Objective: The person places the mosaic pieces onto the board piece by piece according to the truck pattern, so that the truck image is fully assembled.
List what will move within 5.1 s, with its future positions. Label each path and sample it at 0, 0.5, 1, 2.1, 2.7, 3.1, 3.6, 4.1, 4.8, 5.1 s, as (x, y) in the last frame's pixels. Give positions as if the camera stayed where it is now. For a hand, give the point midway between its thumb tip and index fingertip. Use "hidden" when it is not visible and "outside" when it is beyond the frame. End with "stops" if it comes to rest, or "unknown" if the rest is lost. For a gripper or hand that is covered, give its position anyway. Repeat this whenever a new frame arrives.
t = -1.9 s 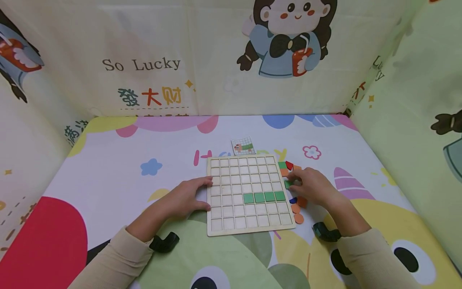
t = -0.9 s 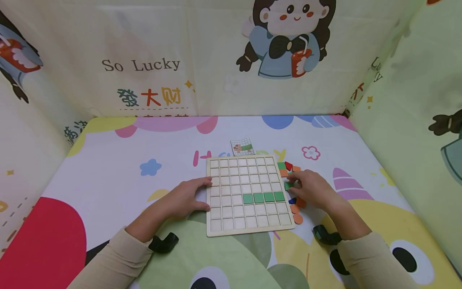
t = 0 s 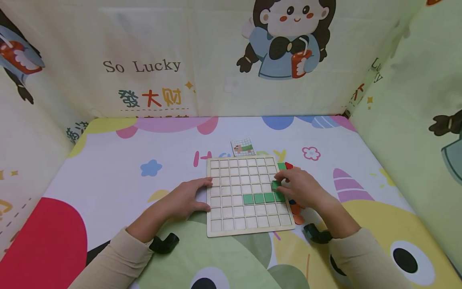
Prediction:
green square tile: (276, 185) (261, 187) (250, 188) (246, 190) stops
right hand: (277, 187) (262, 188) (250, 189) (245, 191) (246, 190) (247, 186) (269, 178) (288, 179) (292, 182) (294, 182)

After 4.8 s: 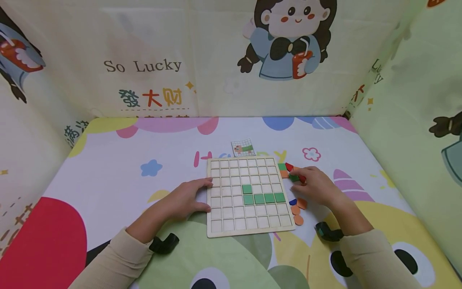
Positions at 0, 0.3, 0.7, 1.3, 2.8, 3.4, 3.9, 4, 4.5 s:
green square tile: (294, 177) (295, 179) (296, 181) (296, 182) (292, 183) (292, 184) (290, 184) (290, 184) (282, 185)

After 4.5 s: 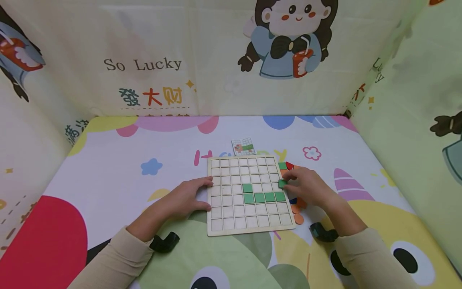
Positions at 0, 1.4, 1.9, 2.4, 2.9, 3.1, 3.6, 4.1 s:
right hand: (285, 186) (279, 187) (279, 188) (286, 177) (285, 171) (282, 170) (282, 171) (284, 176)

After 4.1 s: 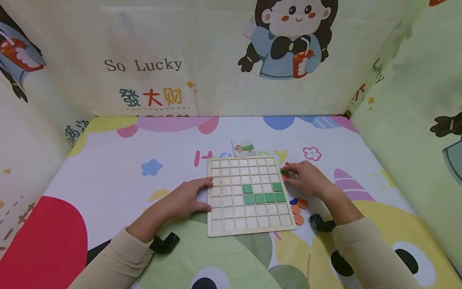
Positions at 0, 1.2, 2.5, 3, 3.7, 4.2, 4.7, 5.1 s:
green square tile: (284, 170) (287, 180) (287, 178) (286, 177) (285, 177) (285, 175) (285, 175) (279, 178)
orange square tile: (287, 176) (289, 187) stops

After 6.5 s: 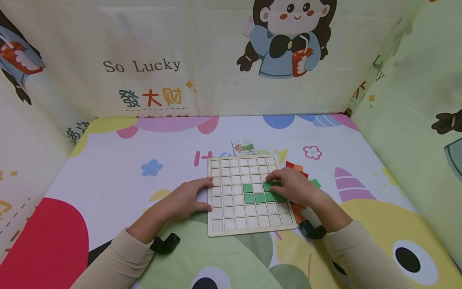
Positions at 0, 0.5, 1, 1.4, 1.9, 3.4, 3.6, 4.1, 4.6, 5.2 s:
green square tile: (315, 183) (315, 183) (315, 183) (315, 183) (314, 182) (275, 183) (268, 186) (258, 187) stops
right hand: (268, 187) (284, 180) (302, 180) (313, 181) (316, 183) (276, 185) (270, 187) (258, 190) stops

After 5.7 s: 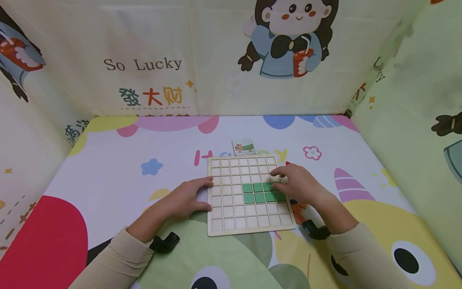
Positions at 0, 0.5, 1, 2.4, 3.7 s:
orange square tile: (290, 187) (290, 187) (291, 186) (278, 189) (241, 200)
right hand: (273, 182) (291, 186) (295, 187) (280, 192) (240, 204)

